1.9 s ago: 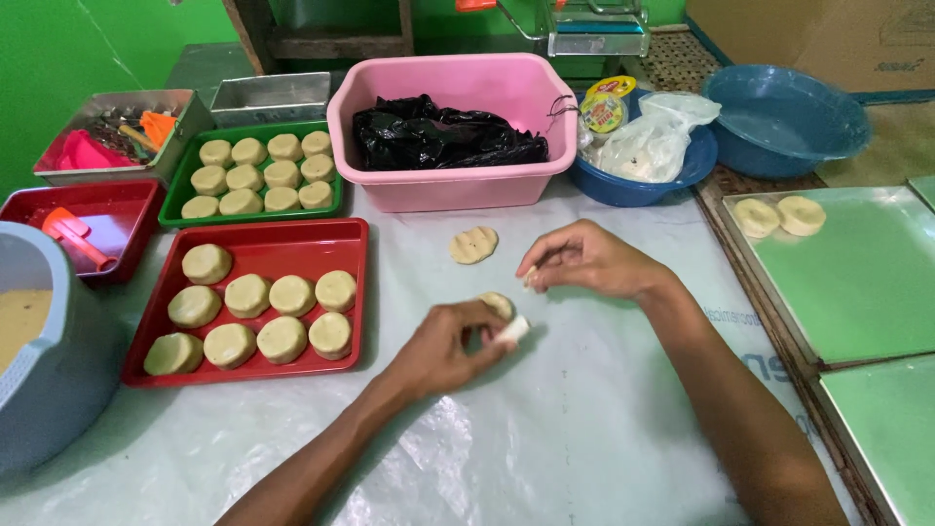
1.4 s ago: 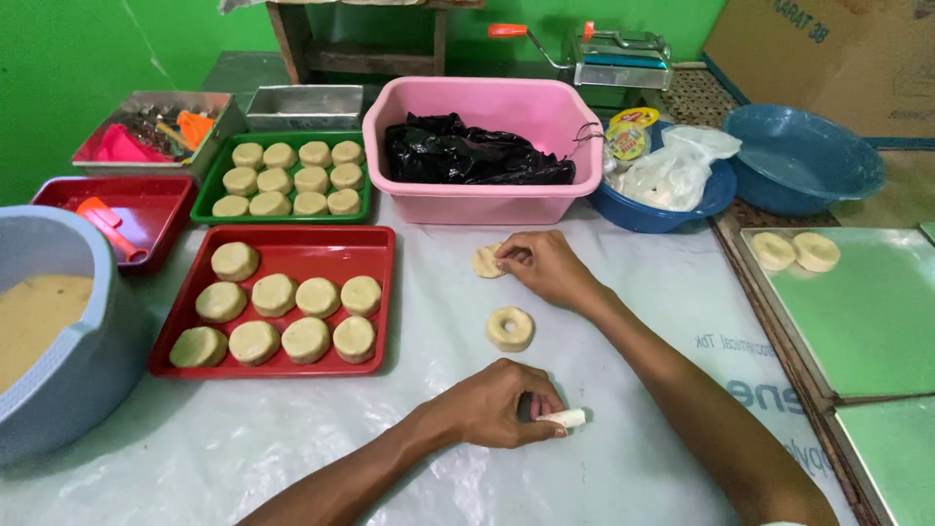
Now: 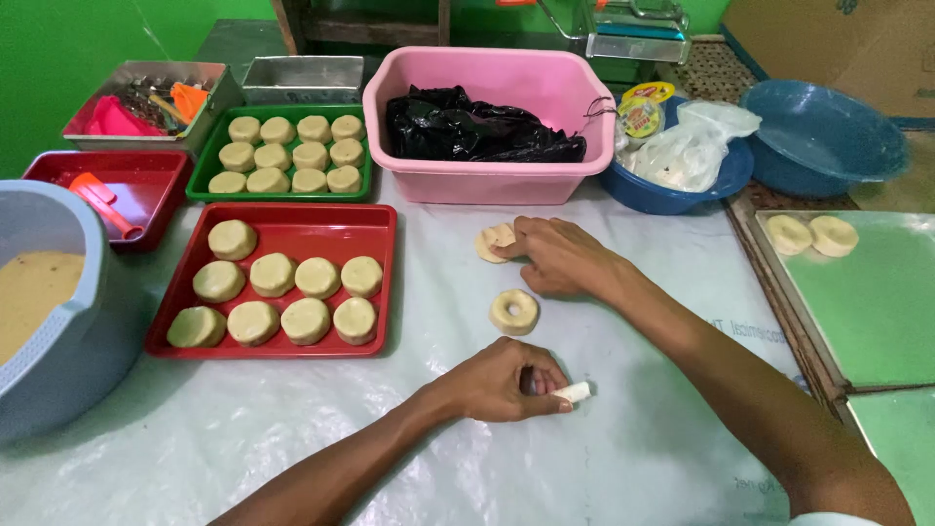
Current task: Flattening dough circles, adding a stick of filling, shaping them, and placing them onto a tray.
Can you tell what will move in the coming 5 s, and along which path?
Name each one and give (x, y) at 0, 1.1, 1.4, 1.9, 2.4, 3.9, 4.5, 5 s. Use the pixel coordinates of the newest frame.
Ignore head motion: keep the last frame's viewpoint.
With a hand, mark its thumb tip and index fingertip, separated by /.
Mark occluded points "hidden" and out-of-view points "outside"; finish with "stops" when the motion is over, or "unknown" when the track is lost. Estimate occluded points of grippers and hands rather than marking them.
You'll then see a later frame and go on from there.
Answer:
small white stick-shaped tube: (570, 393) (560, 380) (547, 366) (538, 371) stops
round piece of dough: (514, 311) (514, 311) (514, 311) (514, 315) (669, 239) (879, 239) stops
left hand: (561, 409)/(558, 399) (556, 397)/(552, 382) (542, 381)/(543, 349) (509, 312)/(495, 311) (620, 249)/(618, 244) (814, 368)/(822, 345) (790, 365)/(780, 357) (580, 404)/(596, 386)
right hand: (532, 270)/(499, 258) (550, 264)/(506, 233) (541, 295)/(525, 282) (521, 323)/(522, 298) (693, 226)/(677, 216) (891, 237)/(887, 237) outside (706, 172)/(695, 164)

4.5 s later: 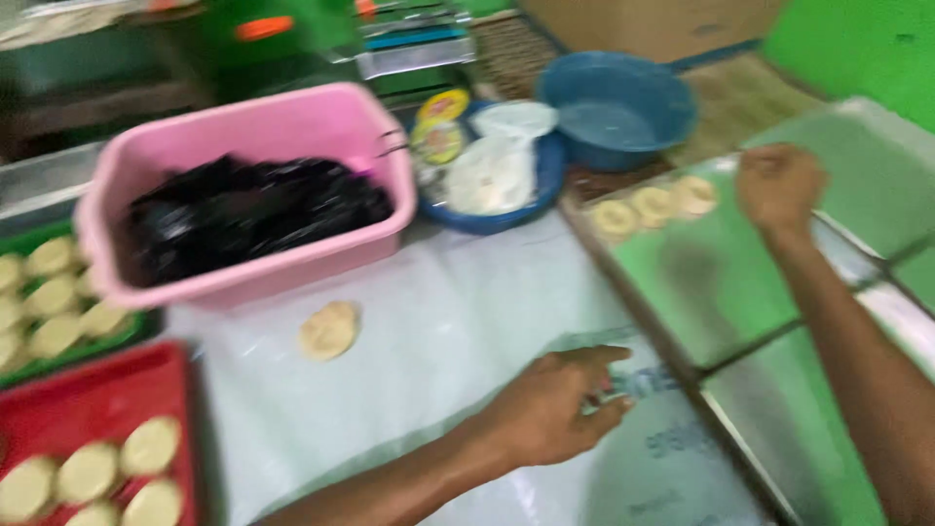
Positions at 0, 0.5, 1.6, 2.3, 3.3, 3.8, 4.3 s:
round piece of dough: hidden hidden outside outside (291, 418) (348, 425) (335, 419)
left hand: (616, 405)/(612, 385) outside/(428, 515) outside/(139, 524) outside/(156, 516) (299, 413)/(304, 384) (371, 444)/(361, 381) (366, 449)/(334, 376)
right hand: (756, 158)/(758, 166) (487, 205)/(474, 200) outside outside (298, 474)/(267, 384) (310, 465)/(306, 430) (354, 465)/(297, 391)

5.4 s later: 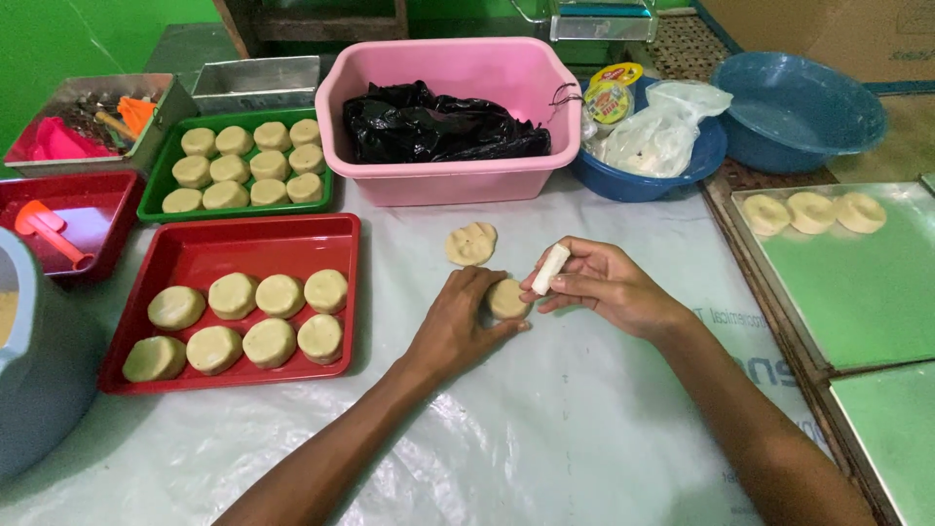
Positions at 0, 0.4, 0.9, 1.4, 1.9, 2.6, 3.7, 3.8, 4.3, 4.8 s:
small white stick-shaped tube: (549, 269) (544, 265) (536, 272) (515, 278) (509, 287) (507, 291) (507, 292) (507, 292) (504, 288) (551, 304)
left hand: (521, 329)/(508, 280) (518, 333)/(505, 280) (494, 298)/(500, 264) (516, 322)/(493, 285) (515, 323)/(494, 284) (514, 323)/(494, 284) (515, 325)/(494, 285) (515, 323)/(494, 284) (515, 325)/(494, 286) (518, 329)/(505, 301)
right hand: (553, 281)/(537, 267) (550, 271)/(536, 237) (539, 289)/(540, 261) (519, 283)/(509, 267) (517, 287)/(509, 281) (512, 295)/(517, 300) (511, 292)/(523, 291) (515, 290)/(522, 291) (507, 294)/(519, 289) (557, 293)/(558, 282)

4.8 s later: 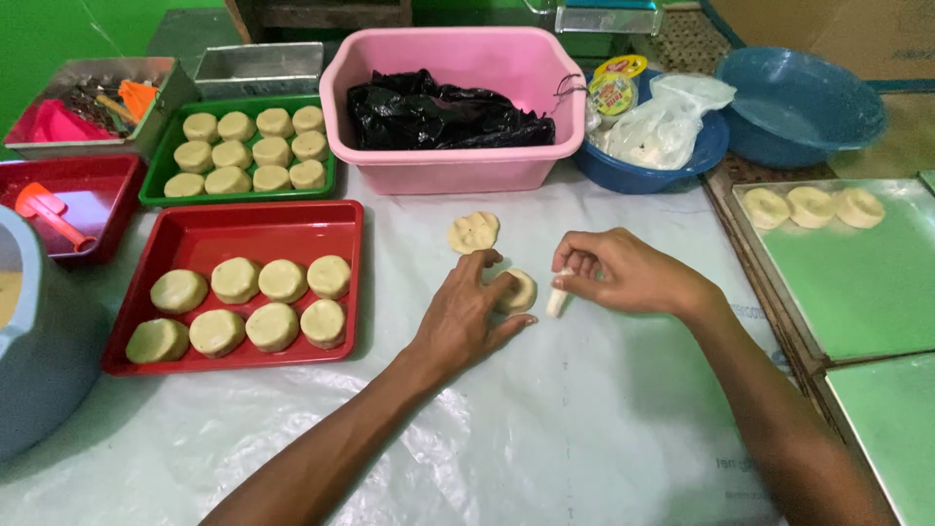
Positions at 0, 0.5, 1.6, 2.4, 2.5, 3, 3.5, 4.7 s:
small white stick-shaped tube: (558, 297) (542, 325) stops
round piece of dough: (514, 289) (515, 287) (518, 289) (516, 291) (516, 292) (568, 263) outside (907, 206)
left hand: (524, 322)/(511, 294) (505, 297)/(497, 262) (517, 315)/(494, 265) (503, 296)/(488, 275) (502, 291)/(494, 283) (525, 265)/(504, 215) (735, 285)/(733, 263) (755, 355)/(755, 332)
right hand: (565, 286)/(565, 275) (549, 292)/(547, 283) (534, 297)/(510, 258) (533, 285)/(516, 272) (532, 286)/(514, 278) (543, 263)/(538, 240) outside outside

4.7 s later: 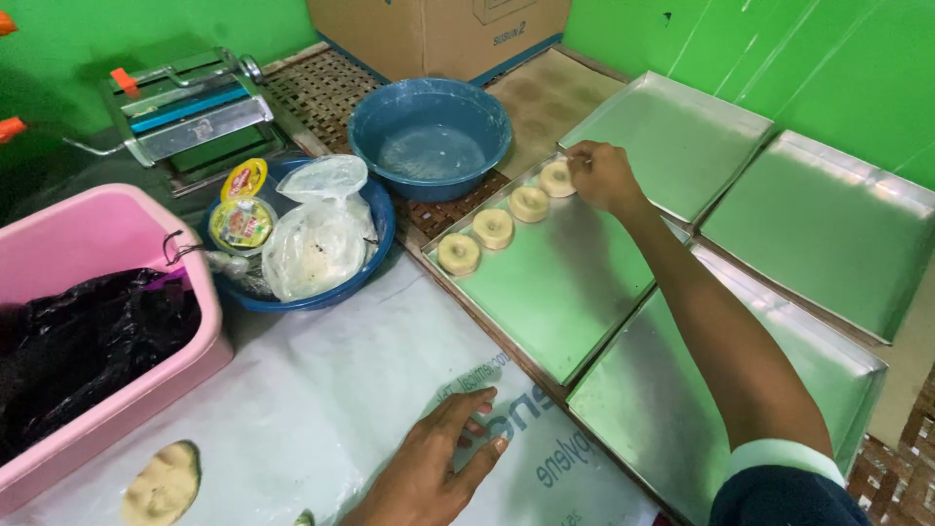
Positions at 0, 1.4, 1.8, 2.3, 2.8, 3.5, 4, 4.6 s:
small white stick-shaped tube: (304, 519) (304, 519) (304, 519) (304, 519) (304, 519) (304, 519) outside outside
round piece of dough: (558, 178) hidden hidden hidden hidden (534, 239) stops
left hand: (498, 446)/(496, 400) outside outside outside outside outside outside outside
right hand: (576, 163)/(569, 156) outside outside outside outside outside outside outside

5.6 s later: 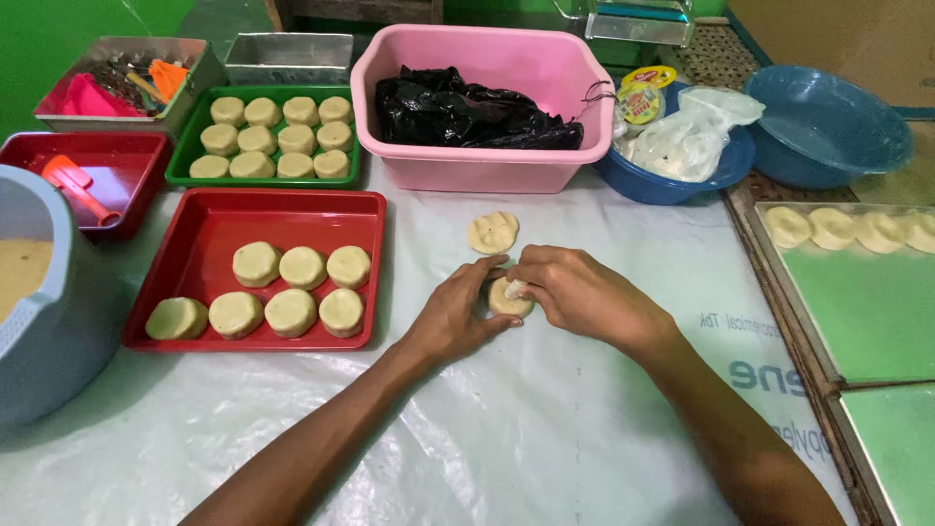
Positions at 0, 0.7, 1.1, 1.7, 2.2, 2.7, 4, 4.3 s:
small white stick-shaped tube: (514, 289) (514, 292) (517, 283) (518, 281) (535, 291) (554, 302) (561, 334) (561, 334)
left hand: (513, 328)/(506, 262) (511, 327)/(505, 261) (512, 330)/(507, 262) (513, 330)/(506, 266) (514, 331)/(507, 265) (522, 329)/(512, 303) (496, 288)/(485, 255) (490, 282)/(478, 250)
right hand: (522, 289)/(533, 298) (515, 294)/(528, 302) (512, 291)/(529, 283) (516, 290)/(533, 284) (511, 294)/(525, 283) (560, 302)/(573, 297) (527, 286)/(548, 295) (518, 281)/(545, 293)

